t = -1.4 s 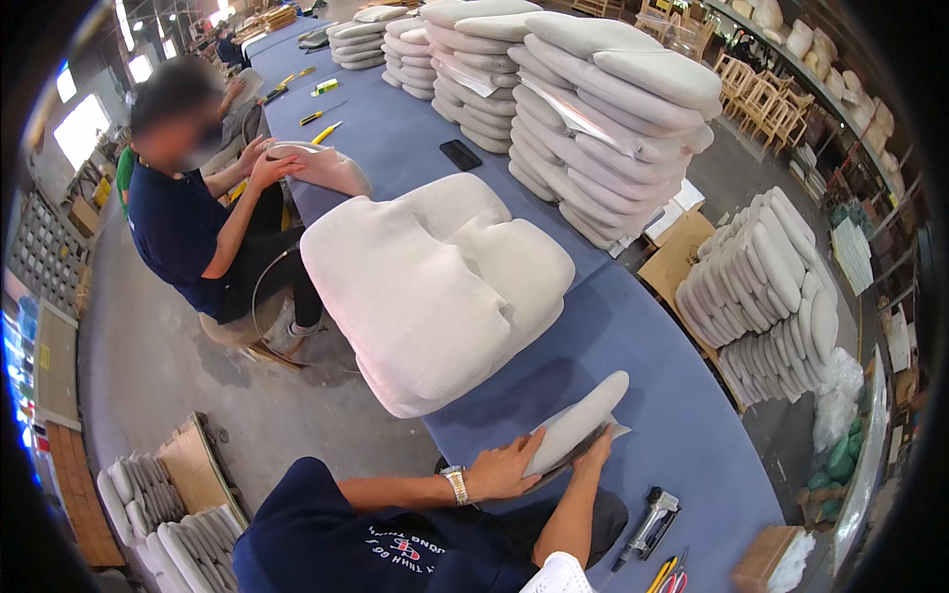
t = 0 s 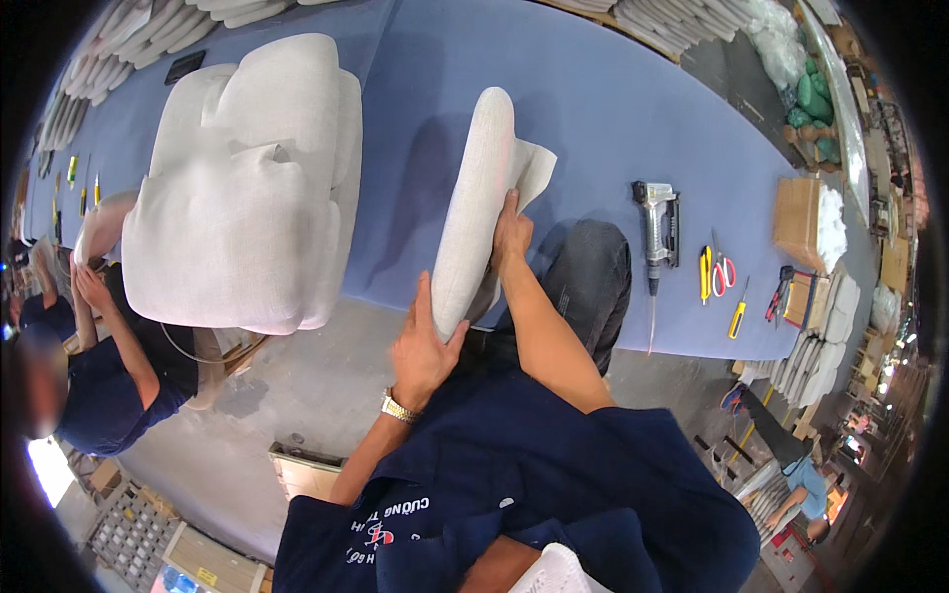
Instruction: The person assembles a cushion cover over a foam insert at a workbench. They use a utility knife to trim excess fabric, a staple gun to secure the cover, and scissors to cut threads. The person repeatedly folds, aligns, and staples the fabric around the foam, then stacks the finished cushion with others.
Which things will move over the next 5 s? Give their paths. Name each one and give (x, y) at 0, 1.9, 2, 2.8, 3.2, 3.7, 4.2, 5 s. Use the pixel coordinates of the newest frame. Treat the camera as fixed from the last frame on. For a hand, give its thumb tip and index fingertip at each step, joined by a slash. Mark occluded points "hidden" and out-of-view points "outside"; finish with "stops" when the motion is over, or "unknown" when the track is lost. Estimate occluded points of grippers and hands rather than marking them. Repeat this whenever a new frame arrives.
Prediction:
grey fabric-covered cushion with wooden core: (482, 208) (547, 233) (543, 234) (516, 221) (464, 253) (446, 279) (532, 228) (597, 148)
left hand: (461, 324)/(418, 271) (476, 318)/(451, 283) (479, 316)/(453, 281) (458, 304)/(436, 270) (485, 305)/(469, 246) (508, 232)/(497, 211) (498, 196)/(506, 138) (497, 172)/(434, 72)
right hand: (512, 190)/(497, 212) (493, 189)/(504, 207) (493, 195)/(500, 209) (465, 311)/(476, 306) (535, 282)/(551, 288) (536, 276)/(534, 285) (534, 260)/(536, 231) (725, 280)/(732, 269)

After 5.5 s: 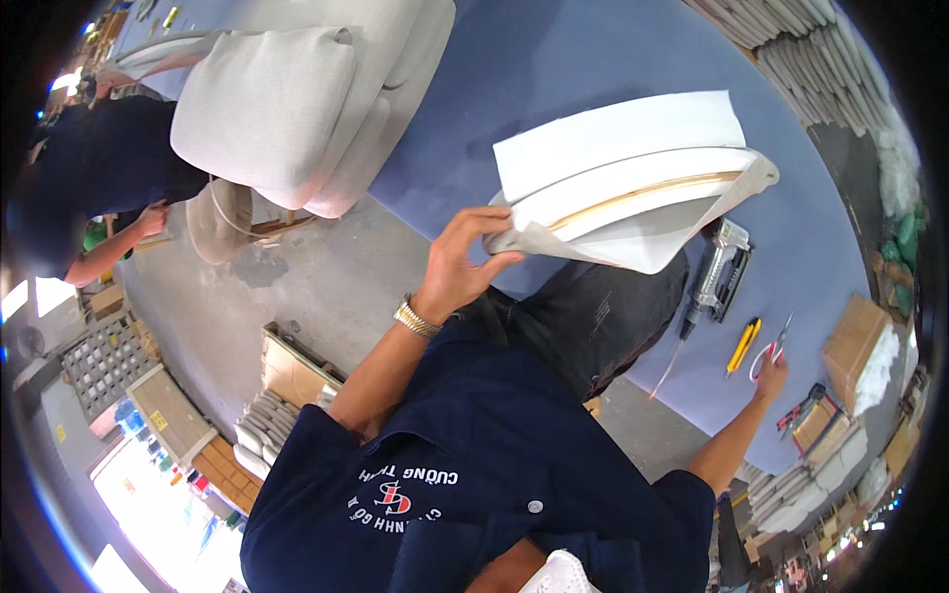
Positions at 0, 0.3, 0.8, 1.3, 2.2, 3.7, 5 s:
grey fabric-covered cushion with wooden core: (630, 190) (614, 189) (587, 168) (523, 173) (483, 288) (561, 226) (559, 224)
red and white scissors: (773, 351) (724, 287) (632, 132) (672, 124) (597, 302) (534, 156) (599, 175)
left hand: (509, 256)/(497, 227) (507, 252)/(519, 210) (497, 228)/(532, 194) (469, 120)/(528, 72) outside/(523, 40) (471, 277)/(469, 232) (451, 233)/(456, 228)
right hand: (763, 343)/(772, 343) (719, 255)/(731, 247) (645, 138)/(664, 120) (645, 115)/(656, 102) (571, 234)/(614, 227) (540, 174)/(573, 150) (568, 170)/(602, 152)

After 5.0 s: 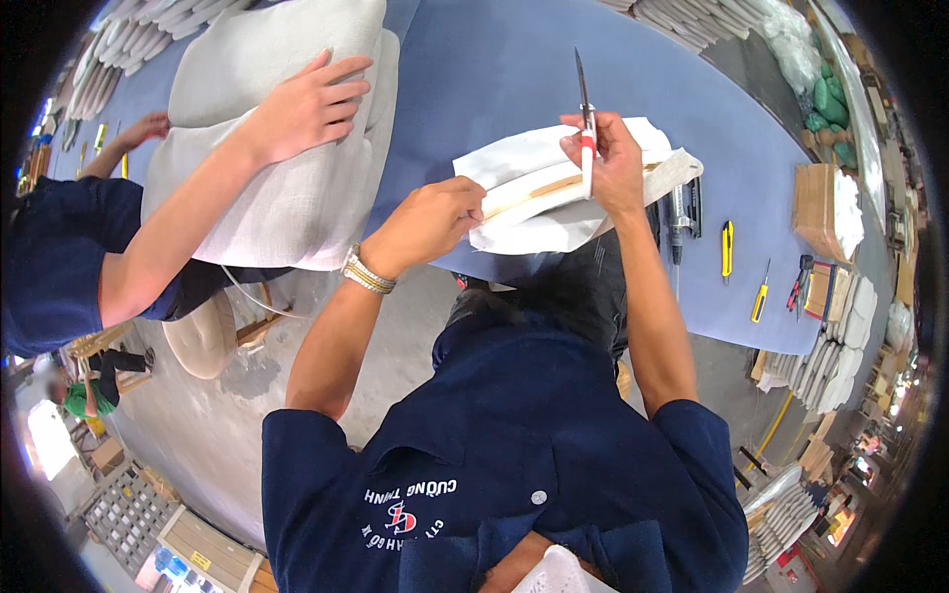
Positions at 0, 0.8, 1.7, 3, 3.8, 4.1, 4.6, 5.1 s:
grey fabric-covered cushion with wooden core: (560, 187) (559, 181) (554, 188) (546, 192) (538, 194) stops
red and white scissors: (587, 126) (556, 213) (549, 214) (544, 203) (551, 192) (551, 196) (550, 193) (558, 196)
left hand: (472, 223)/(474, 218) (470, 214)/(466, 215) (472, 215)/(467, 215) (499, 235)/(482, 266) (517, 237)/(506, 257) (518, 237)/(508, 257) (519, 241)/(509, 259) (517, 249)/(506, 264)
right hand: (556, 141)/(575, 123) (561, 234)/(573, 195) (552, 239)/(565, 194) (557, 239)/(581, 191) (555, 222)/(594, 183) (557, 227)/(593, 179) (570, 221)/(586, 168) (564, 231)/(596, 187)

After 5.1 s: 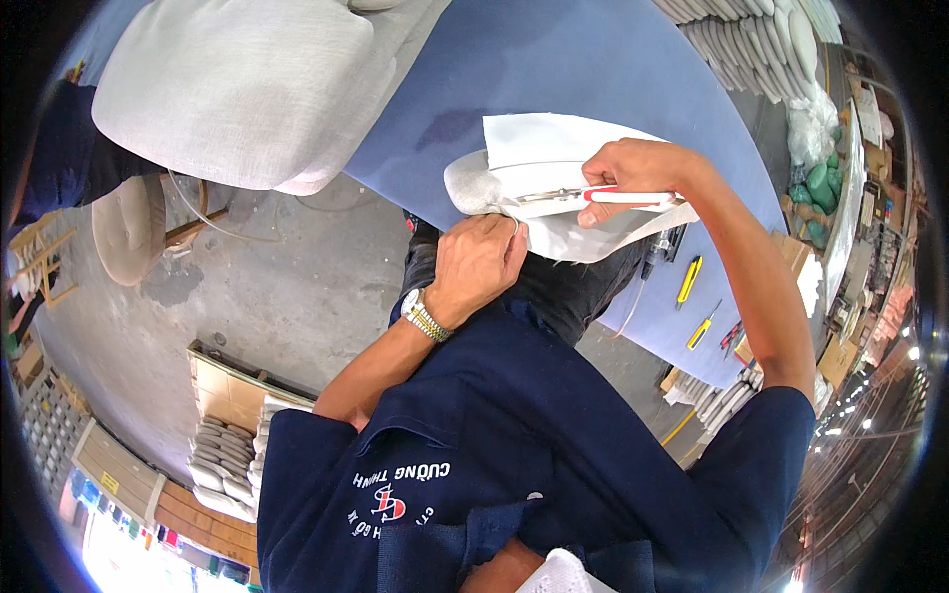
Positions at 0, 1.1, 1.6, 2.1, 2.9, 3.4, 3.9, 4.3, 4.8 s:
grey fabric-covered cushion with wooden core: (560, 187) (559, 188) (558, 187) (584, 193) (574, 195) (588, 159) (580, 154) (579, 139) (585, 143)
red and white scissors: (586, 194) (584, 195) (579, 198) (687, 198) (707, 236) (701, 244) (696, 252) stops
left hand: (523, 231)/(504, 242) (515, 238)/(496, 247) (514, 236)/(495, 245) (458, 215)/(460, 175) (445, 220)/(447, 177) (504, 214)/(485, 174) (503, 219)/(486, 179) (516, 212)/(503, 171) (497, 217)/(500, 174)
right hand: (581, 231)/(622, 198) (576, 232)/(622, 197) (576, 233)/(616, 195) (655, 198)/(683, 173) (704, 232)/(696, 225) (681, 143)/(689, 129) (502, 197)/(526, 207) (538, 171)/(538, 202) (526, 188)/(513, 210)

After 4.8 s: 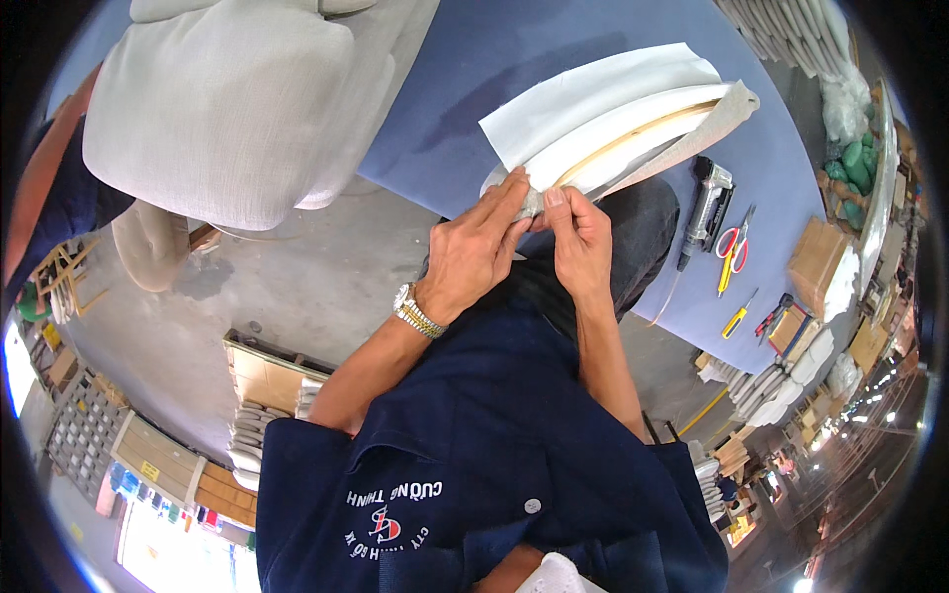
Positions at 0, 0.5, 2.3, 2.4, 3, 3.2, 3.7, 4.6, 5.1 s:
grey fabric-covered cushion with wooden core: (615, 136) (608, 146) (614, 150) (611, 147) (617, 150) (621, 154) (621, 156) (618, 152) (619, 140)
silver pneumatic staple gun: (707, 205) (707, 205) (710, 206) (708, 201) (733, 262) (676, 285) (591, 264) (569, 259) (559, 260)
left hand: (521, 221)/(521, 176) (526, 240)/(493, 175) (513, 212)/(484, 180) (517, 212)/(487, 178) (537, 216)/(500, 173) (544, 225)/(502, 173) (538, 234)/(506, 174) (520, 239)/(501, 175) (506, 228)/(499, 177)
right hand: (550, 190)/(538, 212) (556, 209)/(548, 234) (693, 209)/(717, 204) (692, 206)/(716, 201) (712, 265)/(715, 260) (639, 302)/(654, 283) (576, 296)/(586, 271) (556, 292)/(561, 257) (544, 286)/(554, 241)

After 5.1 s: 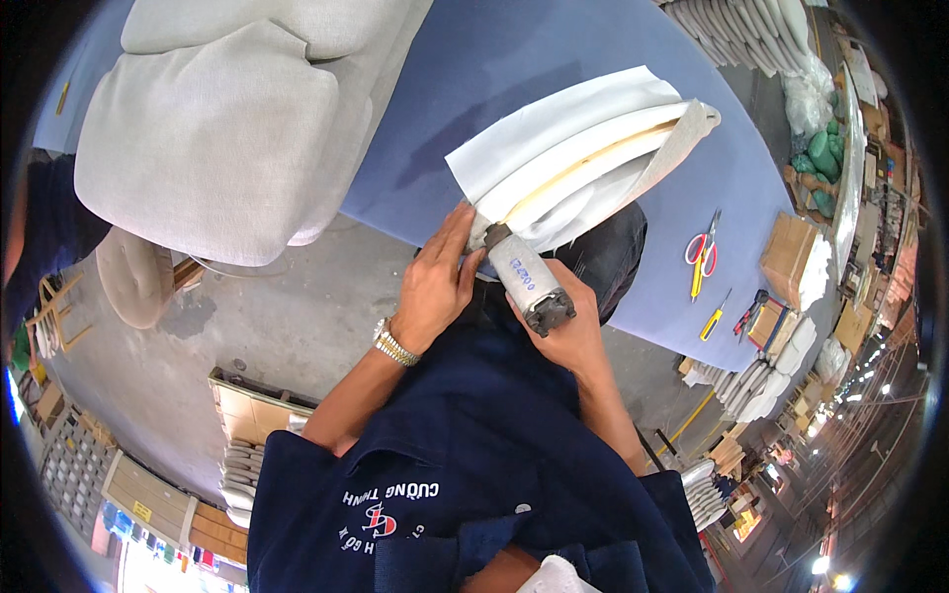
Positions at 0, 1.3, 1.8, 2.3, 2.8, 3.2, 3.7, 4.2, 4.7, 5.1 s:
grey fabric-covered cushion with wooden core: (578, 163) (577, 187) (582, 164) (644, 124) (629, 84) (668, 103) (674, 116) (659, 118) (652, 111) (654, 110)
red and white scissors: (704, 248) (704, 248) (704, 248) (704, 248) (692, 239) (736, 240) (767, 249) (762, 239) (764, 223) (756, 213)
silver pneumatic staple gun: (526, 279) (523, 291) (649, 320) (663, 253) stops
left hand: (478, 254)/(469, 207) (471, 272)/(480, 230) (478, 228)/(478, 182) (593, 10)/outside outside (647, 17)/outside (620, 50)/(694, 23) (592, 55)/(677, 25) (583, 48)/(668, 14) (584, 48)/(669, 14)
right hand: (517, 306)/(524, 263) (508, 330)/(516, 288) (596, 315)/(611, 299) (634, 241)/(641, 234) (681, 243)/(696, 238) (714, 236)/(715, 225) (653, 264)/(630, 199) (649, 238)/(621, 186) (654, 218)/(615, 180) (644, 203)/(606, 184)

